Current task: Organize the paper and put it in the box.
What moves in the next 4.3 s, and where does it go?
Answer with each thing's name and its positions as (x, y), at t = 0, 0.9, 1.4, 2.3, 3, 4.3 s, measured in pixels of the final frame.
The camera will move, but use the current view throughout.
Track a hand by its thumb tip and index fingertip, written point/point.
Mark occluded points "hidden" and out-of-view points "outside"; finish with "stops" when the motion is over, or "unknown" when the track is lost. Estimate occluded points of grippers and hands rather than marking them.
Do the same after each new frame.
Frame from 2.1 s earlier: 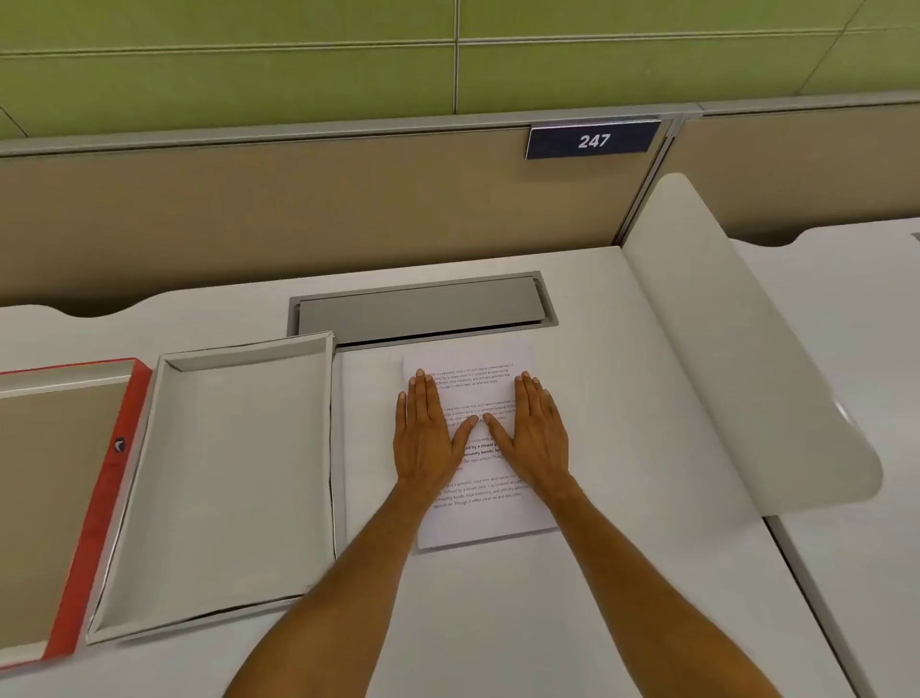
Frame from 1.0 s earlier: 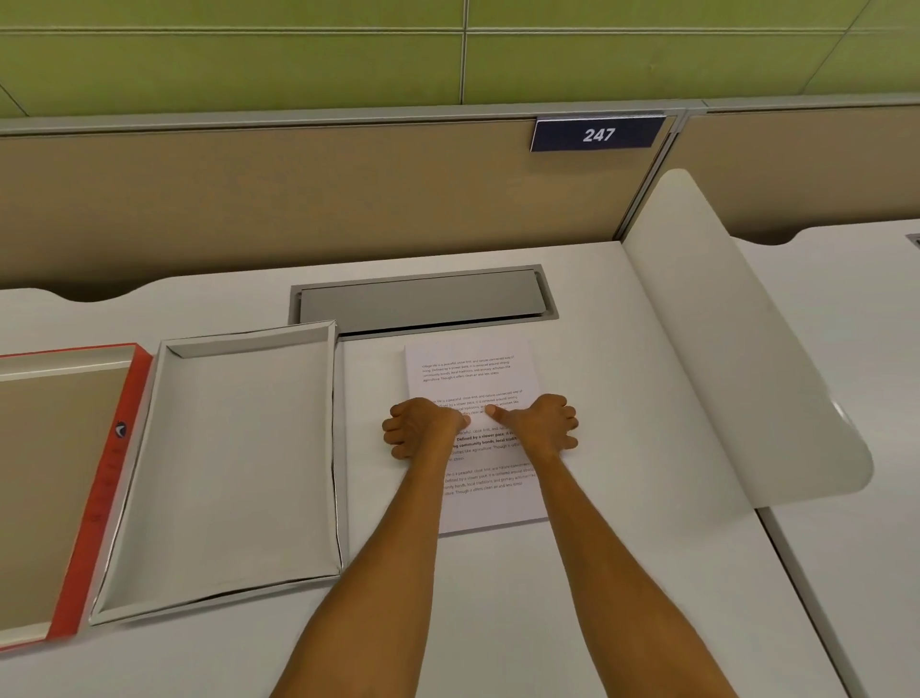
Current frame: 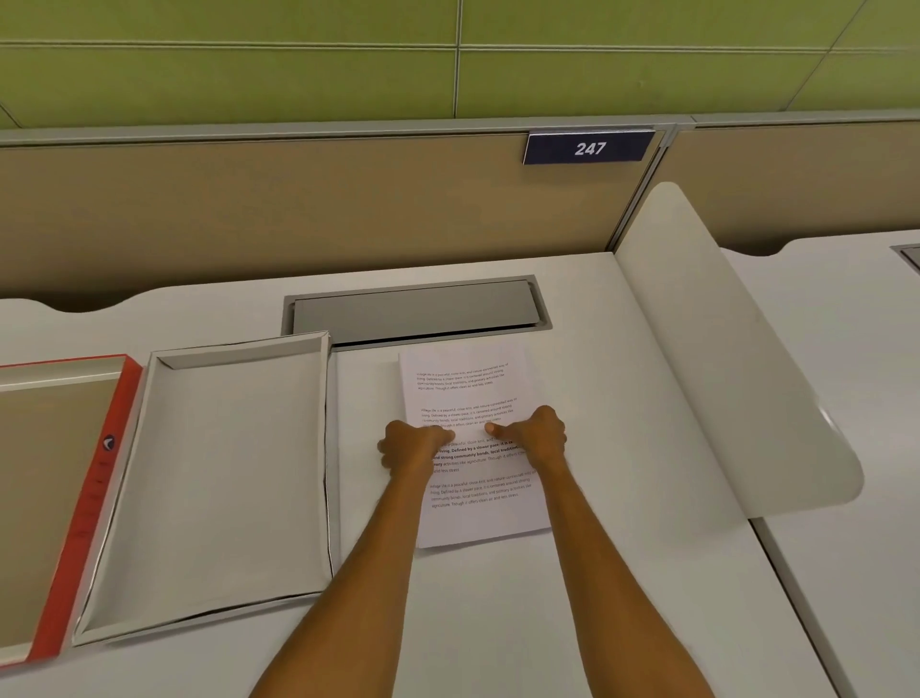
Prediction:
stack of printed white paper: (473, 438) (488, 369) (492, 395) (492, 399) (467, 427) (202, 460)
left hand: (459, 434)/(426, 437) (454, 394)/(415, 394) (458, 420)/(421, 416) (464, 423)/(414, 397) (444, 410)/(405, 407) (189, 443)/(162, 442)
right hand: (483, 424)/(518, 426) (514, 380)/(552, 372) (515, 411)/(557, 401) (502, 418)/(557, 384) (487, 408)/(530, 394) (244, 434)/(295, 416)

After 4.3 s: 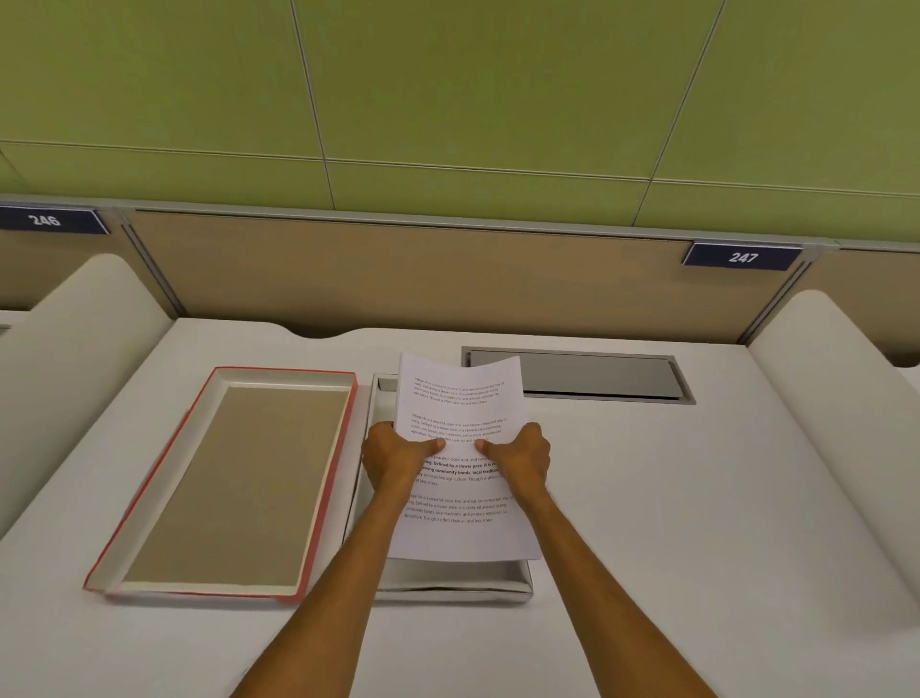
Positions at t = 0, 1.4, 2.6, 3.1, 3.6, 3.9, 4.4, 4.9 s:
stack of printed white paper: (461, 453) (435, 463) stops
left hand: (443, 440)/(417, 437) (415, 451)/(397, 449) (399, 427)/(380, 456) (393, 411)/(393, 455) (401, 455)/(415, 507) (416, 494)/(436, 518) (416, 486)/(436, 508) (415, 483)/(435, 504)
right hand: (478, 442)/(511, 435) (455, 454)/(485, 444) (468, 430)/(490, 447) (473, 425)/(488, 447) (446, 389)/(465, 380) (439, 407)/(449, 385) (433, 420)/(440, 399) (430, 419)/(439, 398)

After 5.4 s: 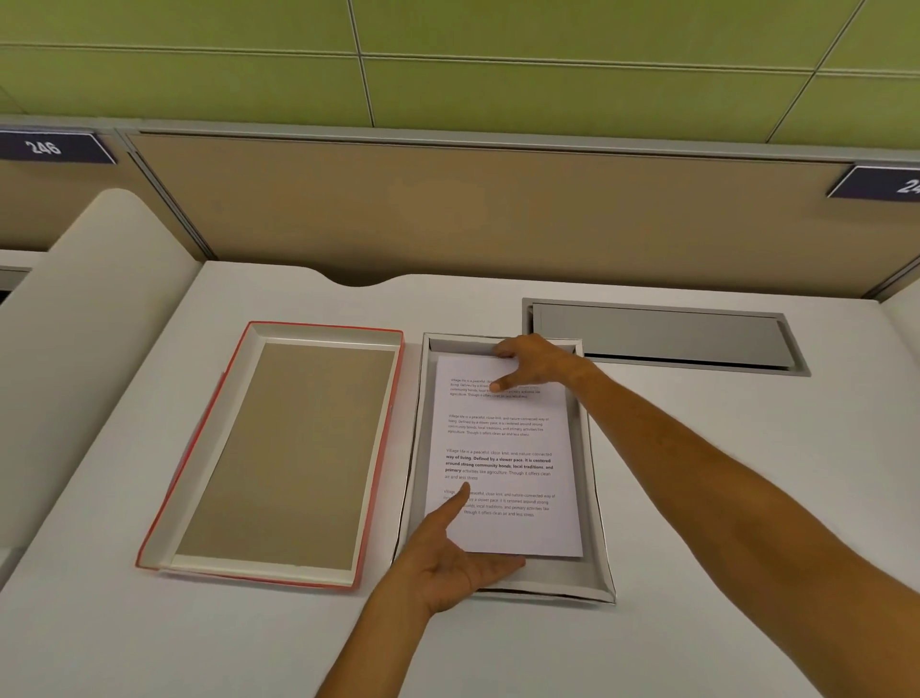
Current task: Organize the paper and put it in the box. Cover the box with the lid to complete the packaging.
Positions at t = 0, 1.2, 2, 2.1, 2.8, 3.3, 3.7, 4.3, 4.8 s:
red-edged box lid: (286, 446) (289, 446) (290, 445) (294, 447) (317, 398) (426, 435) (500, 461) (505, 462) (508, 466)
left hand: (483, 491)/(499, 510) (197, 473)/(179, 471) (219, 410)/(169, 401) (237, 411)/(186, 400) (244, 375)/(244, 395) (330, 404)/(359, 416) (403, 409)/(403, 392) (417, 413)/(412, 392) (473, 427)/(440, 381)
right hand: (491, 390)/(499, 360) (377, 470)/(380, 465) (230, 365)/(264, 397) (226, 360)/(251, 391) (314, 337)/(329, 323) (524, 341)/(515, 347) (617, 411)/(594, 407) (609, 419)/(593, 414) (549, 429)/(580, 387)

